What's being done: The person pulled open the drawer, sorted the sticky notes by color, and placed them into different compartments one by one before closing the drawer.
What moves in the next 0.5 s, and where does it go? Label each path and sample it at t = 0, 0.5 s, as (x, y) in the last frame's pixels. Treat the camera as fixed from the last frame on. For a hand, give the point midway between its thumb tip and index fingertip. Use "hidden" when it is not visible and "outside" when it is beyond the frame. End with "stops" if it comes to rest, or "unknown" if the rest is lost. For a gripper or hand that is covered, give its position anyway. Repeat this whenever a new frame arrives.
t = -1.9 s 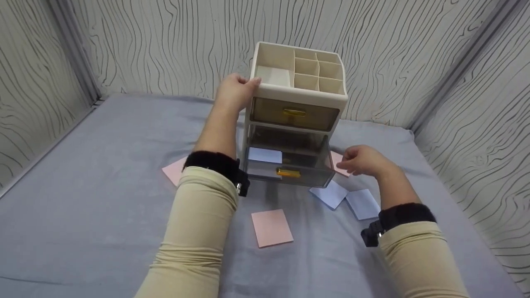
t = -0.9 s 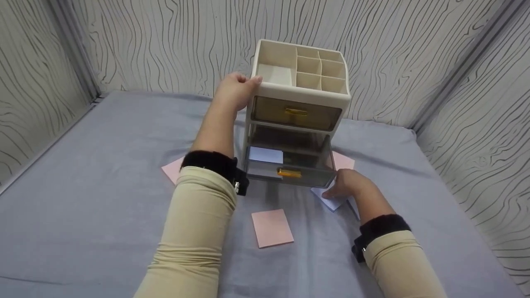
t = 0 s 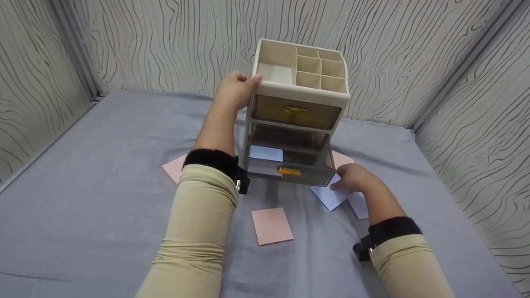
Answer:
blue sticky note pad: (330, 194) (340, 185)

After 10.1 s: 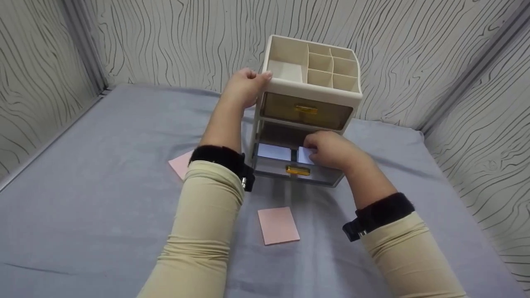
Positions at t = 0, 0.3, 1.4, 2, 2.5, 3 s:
translucent drawer with yellow handle: (298, 171) (298, 171) (298, 170) (298, 170) (298, 163) (297, 151)
right hand: (316, 161) (314, 164) (308, 166) (299, 178) (301, 170) (300, 157)

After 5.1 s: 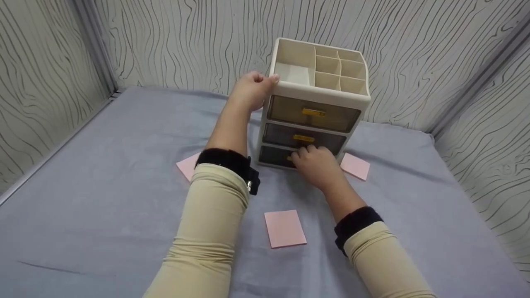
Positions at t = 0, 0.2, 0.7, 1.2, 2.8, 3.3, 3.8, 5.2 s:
translucent drawer with yellow handle: (296, 159) (295, 159) (296, 165) hidden (296, 192) stops

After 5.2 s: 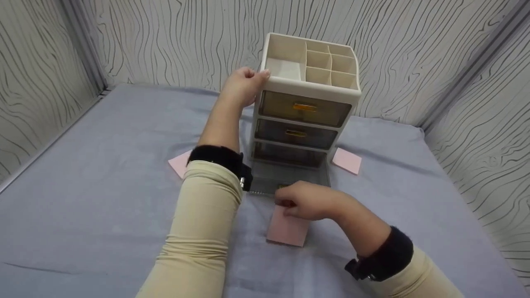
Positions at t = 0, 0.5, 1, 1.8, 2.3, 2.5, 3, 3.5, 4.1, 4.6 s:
pink sticky note pad: (288, 225) (301, 179) (304, 165) (305, 177) (304, 179) stops
right hand: (291, 216) (305, 169) (310, 157) (305, 173) (307, 175) (306, 177) (303, 181) (307, 177) (346, 168) (356, 169)

